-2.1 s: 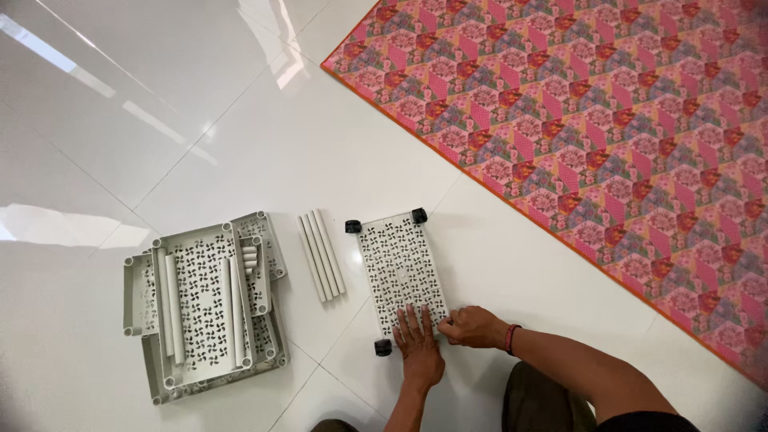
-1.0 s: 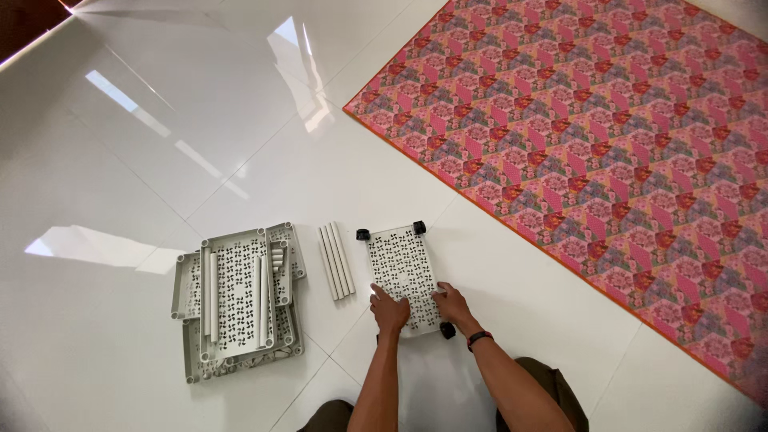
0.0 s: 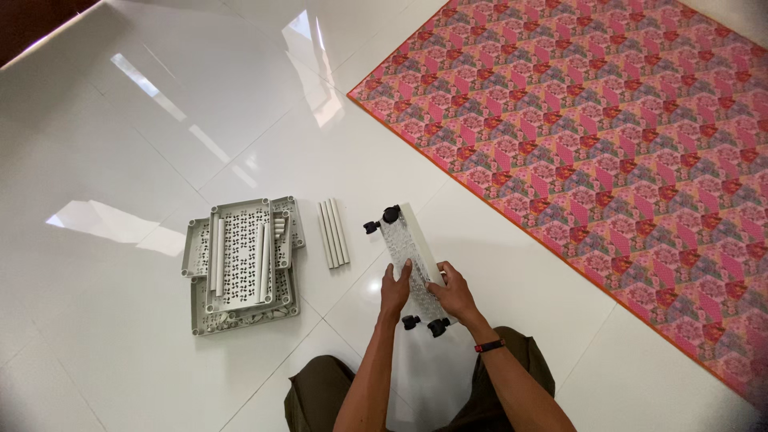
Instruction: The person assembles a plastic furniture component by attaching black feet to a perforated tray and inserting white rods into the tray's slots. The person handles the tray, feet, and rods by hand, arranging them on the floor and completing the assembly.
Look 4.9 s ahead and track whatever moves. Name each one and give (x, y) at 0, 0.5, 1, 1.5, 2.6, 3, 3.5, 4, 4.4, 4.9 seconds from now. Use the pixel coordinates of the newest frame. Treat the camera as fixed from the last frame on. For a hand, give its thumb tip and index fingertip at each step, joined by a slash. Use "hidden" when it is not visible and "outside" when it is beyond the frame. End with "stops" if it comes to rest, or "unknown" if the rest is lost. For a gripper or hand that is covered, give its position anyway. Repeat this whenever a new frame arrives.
perforated plastic tray with black feet: (415, 264) (397, 262) (394, 262) (398, 281) (403, 264) (401, 264) (401, 271) (394, 284) (396, 300) (407, 316)
bunch of white rods: (334, 233) (334, 233) (334, 233) (334, 233) (336, 236) (335, 239) (333, 254) (378, 263) (401, 292) (416, 323)
left hand: (410, 262)/(389, 267) (403, 264)/(402, 267) (381, 283)/(385, 277) (373, 290)/(378, 283) (353, 262)/(327, 257) (351, 263)/(326, 253) (342, 282)/(328, 275) (385, 306)/(365, 287) (406, 334)/(386, 314) (432, 360)/(394, 339)
right hand: (426, 284)/(430, 272) (408, 296)/(410, 285) (394, 308)/(400, 288) (430, 267)/(436, 259) (432, 262)/(428, 255) (429, 262)/(426, 258) (428, 271)/(426, 266) (422, 286)/(424, 279) (429, 300)/(428, 291) (445, 318)/(440, 305)

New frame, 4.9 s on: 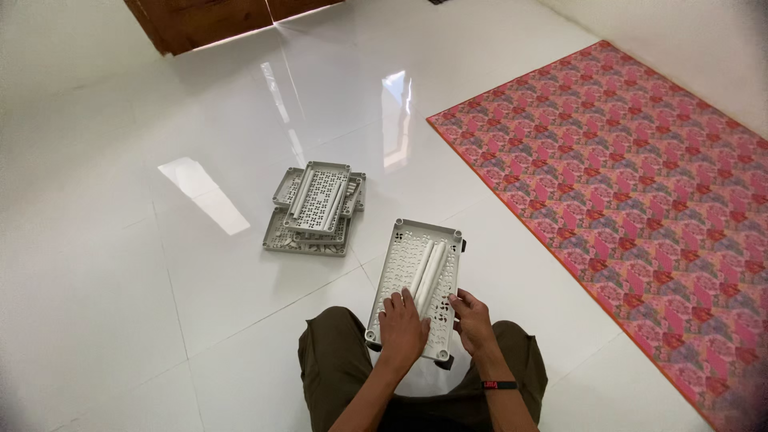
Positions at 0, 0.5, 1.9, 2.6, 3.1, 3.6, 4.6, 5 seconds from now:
perforated plastic tray with black feet: (416, 290) (411, 283) (374, 153) outside outside outside outside outside
bunch of white rods: (426, 282) (422, 286) (431, 34) hidden hidden hidden hidden hidden
single white rod: hidden (427, 284) (443, 137) outside outside outside outside outside
left hand: (428, 324)/(403, 292) (396, 294)/(376, 275) (251, 123)/(274, 161) outside outside outside outside outside
right hand: (452, 296)/(449, 291) (446, 288)/(441, 283) (512, 127)/(483, 148) outside outside outside unknown

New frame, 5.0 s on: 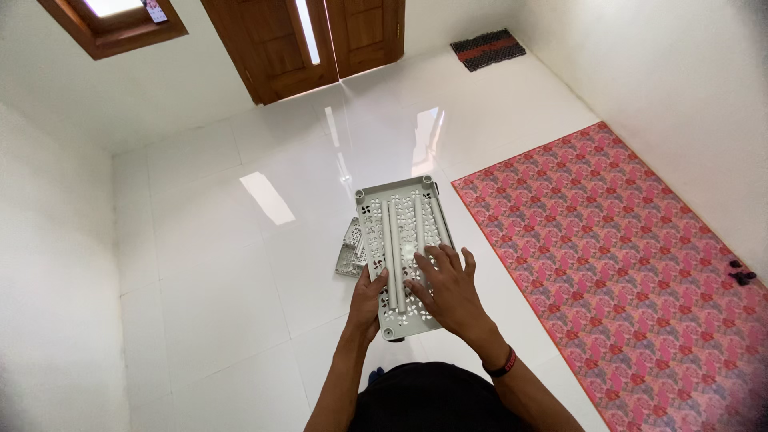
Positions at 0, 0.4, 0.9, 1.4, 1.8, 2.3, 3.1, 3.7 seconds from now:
perforated plastic tray with black feet: (406, 257) (404, 257) (404, 257) (404, 260) (399, 259) (392, 251) (394, 234) (396, 233)
bunch of white rods: (397, 254) (394, 255) (394, 255) (393, 258) (389, 256) (382, 248) (409, 222) (421, 219)
single white rod: (420, 246) (412, 249) (411, 249) (411, 253) (415, 252) (421, 251) (417, 271) (405, 279)
left hand: (386, 269)/(387, 256) (384, 270)/(386, 257) (382, 268)/(384, 254) (383, 272)/(384, 258) (379, 271)/(381, 257) (366, 258)/(378, 249) (368, 245)/(376, 235) (369, 245)/(376, 234)
right hand: (409, 284)/(418, 258) (406, 287)/(408, 264) (404, 286)/(405, 263) (409, 279)/(407, 267) (417, 276)/(413, 260) (412, 273)/(409, 254) (399, 291)/(402, 275) (394, 299)/(393, 285)

